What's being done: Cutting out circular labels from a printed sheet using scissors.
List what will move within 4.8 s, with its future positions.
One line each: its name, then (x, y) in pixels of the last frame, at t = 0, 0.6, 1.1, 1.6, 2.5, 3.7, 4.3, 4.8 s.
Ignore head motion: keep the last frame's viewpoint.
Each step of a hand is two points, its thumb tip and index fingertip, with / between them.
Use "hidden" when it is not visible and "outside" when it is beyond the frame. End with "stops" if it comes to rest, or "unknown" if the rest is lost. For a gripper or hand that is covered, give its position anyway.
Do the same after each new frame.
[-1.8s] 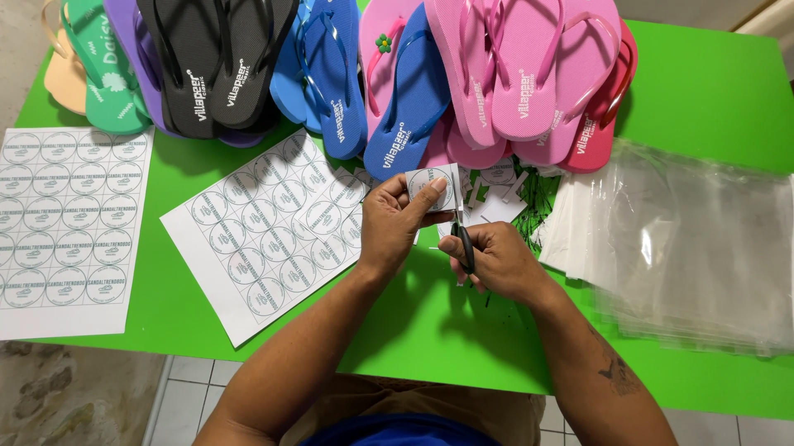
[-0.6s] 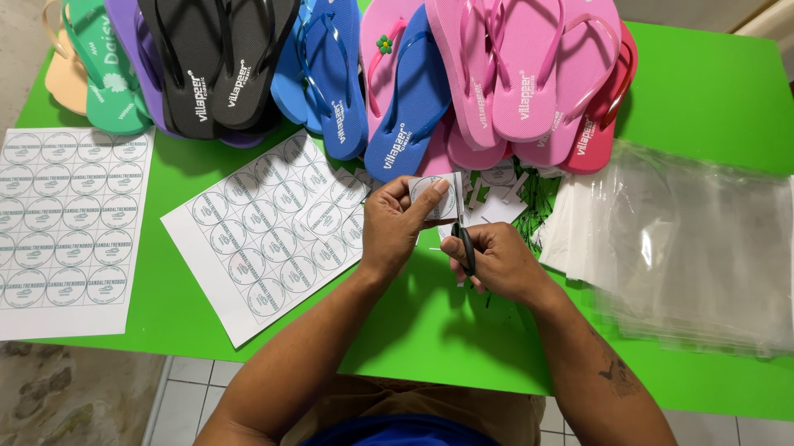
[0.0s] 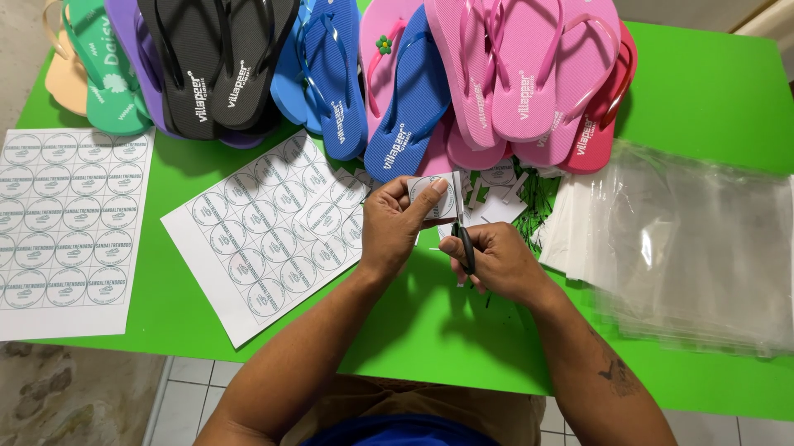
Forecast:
black-handled scissors: (460, 225) (461, 225) (460, 224) (537, 188) (520, 195) stops
square paper label with round logo: (432, 196) (432, 198) (433, 197) (421, 188) (457, 211) (442, 198) stops
paper label strip with round logos: (333, 206) (333, 206) (333, 206) (333, 206) (333, 206) (333, 206) (333, 206) (346, 187)
left hand: (446, 183)/(439, 188) (446, 183)/(438, 187) (447, 184)/(439, 187) (425, 174)/(420, 170) (457, 201)/(455, 187) (438, 211)/(433, 194) (408, 193)/(399, 198) (355, 195)/(316, 179)
right hand: (441, 237)/(456, 272) (440, 237)/(455, 272) (439, 231)/(455, 270) (528, 180)/(494, 214) (468, 212)/(498, 193) (475, 197)/(497, 189) stops

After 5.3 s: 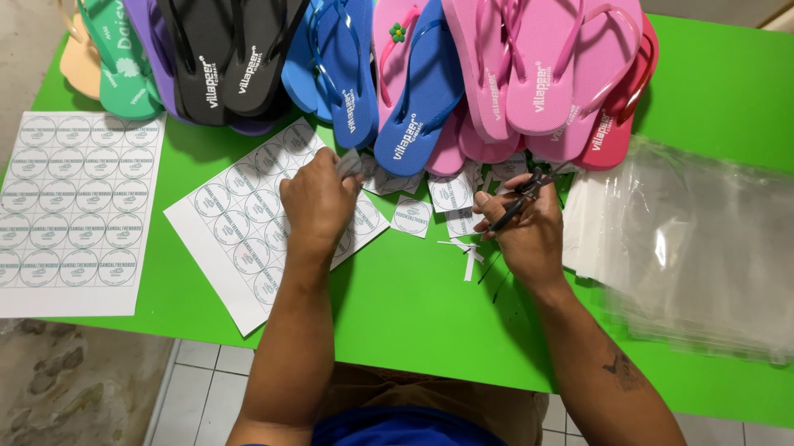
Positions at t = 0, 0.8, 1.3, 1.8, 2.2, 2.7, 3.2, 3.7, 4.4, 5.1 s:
black-handled scissors: (527, 192) (557, 195) (552, 196) (556, 196) (523, 200) (454, 228) (462, 224) stops
paper label strip with round logos: (350, 164) (457, 184) (461, 179) (464, 174) (444, 159) (429, 155) (445, 165) stops
left hand: (357, 181)/(337, 170) (436, 171)/(432, 162) (460, 189)/(453, 195) (449, 180)/(444, 186) (433, 168)/(430, 175) (429, 165)/(428, 172) (440, 174)/(436, 185) stops
right hand: (478, 194)/(507, 185) (501, 180)/(538, 175) (491, 188)/(527, 178) (498, 188)/(535, 177) (503, 189)/(497, 192) (438, 245)/(439, 269) (444, 237)/(449, 267) stops

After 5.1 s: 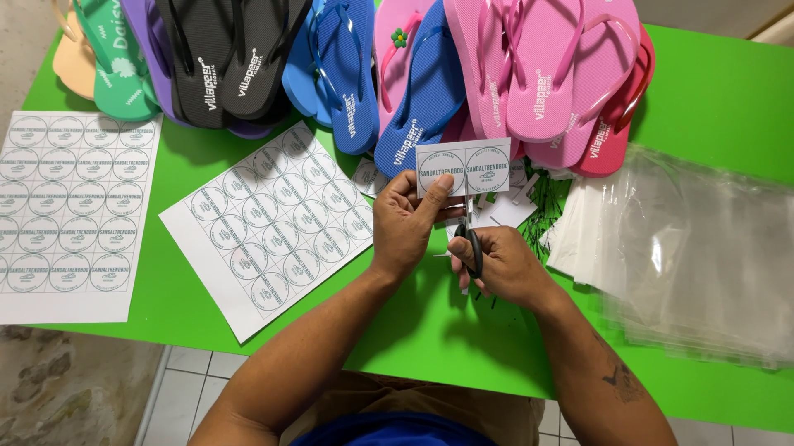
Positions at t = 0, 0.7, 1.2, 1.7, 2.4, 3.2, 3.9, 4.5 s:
paper label strip with round logos: (464, 167) (462, 168) (460, 168) (461, 181) (460, 178) (460, 178) (462, 187) (461, 187)

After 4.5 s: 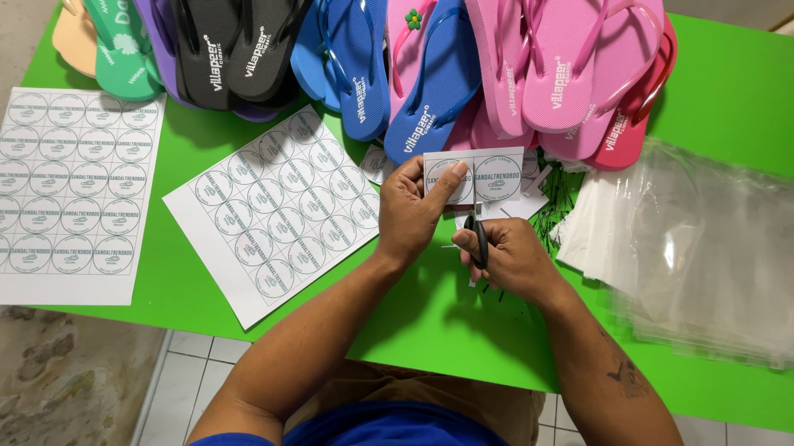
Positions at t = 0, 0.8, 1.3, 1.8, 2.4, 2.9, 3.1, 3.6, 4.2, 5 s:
black-handled scissors: (475, 218) (473, 218) (479, 220) (478, 219) (477, 219) (481, 221) (476, 223) (473, 223) (541, 193) (615, 182)
paper label strip with round logos: (474, 176) (471, 177) (477, 184) (476, 184) (476, 183) (479, 189) (476, 192) (490, 194) (474, 161) (534, 170)
square paper label with round logo: hidden hidden hidden hidden hidden hidden hidden (444, 192) (424, 178) (434, 314)
left hand: (466, 166)/(458, 167) (461, 164)/(455, 170) (466, 171)/(459, 175) (466, 171)/(457, 176) (463, 170)/(456, 171) (471, 175)/(463, 172) (480, 184)/(459, 161) (476, 189)/(448, 157) (455, 165)/(433, 146) (507, 239)/(473, 254)
right hand: (453, 230)/(463, 264) (451, 231)/(464, 265) (457, 228)/(465, 262) (456, 228)/(466, 265) (455, 229)/(467, 263) (458, 226)/(466, 260) (454, 229)/(465, 263) (452, 229)/(467, 265) (522, 184)/(505, 211) (555, 169)/(589, 163)

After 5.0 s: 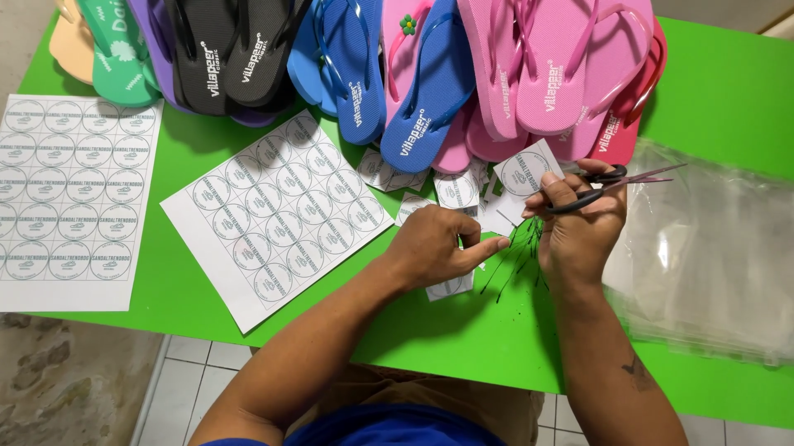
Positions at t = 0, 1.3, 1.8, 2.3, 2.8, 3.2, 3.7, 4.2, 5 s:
black-handled scissors: (608, 183) (520, 199) (474, 227) (477, 224) (477, 225) (476, 224) (475, 223) stops
paper label strip with round logos: (528, 172) (457, 164) (446, 157) (456, 164) (457, 166) (456, 166) (454, 163) (452, 163) (446, 165)
left hand: (503, 240)/(469, 256) (463, 169)/(458, 182) (447, 162)/(442, 175) (459, 167)/(453, 180) (460, 168)/(453, 182) (460, 168)/(453, 182) (457, 168)/(451, 180) (455, 166)/(449, 179) (454, 158)/(448, 166)
right hand: (549, 171)/(583, 164) (497, 205)/(484, 202) (457, 232)/(452, 259) (457, 229)/(460, 264) (456, 228)/(461, 264) (456, 228)/(460, 264) (454, 230)/(458, 265) stops

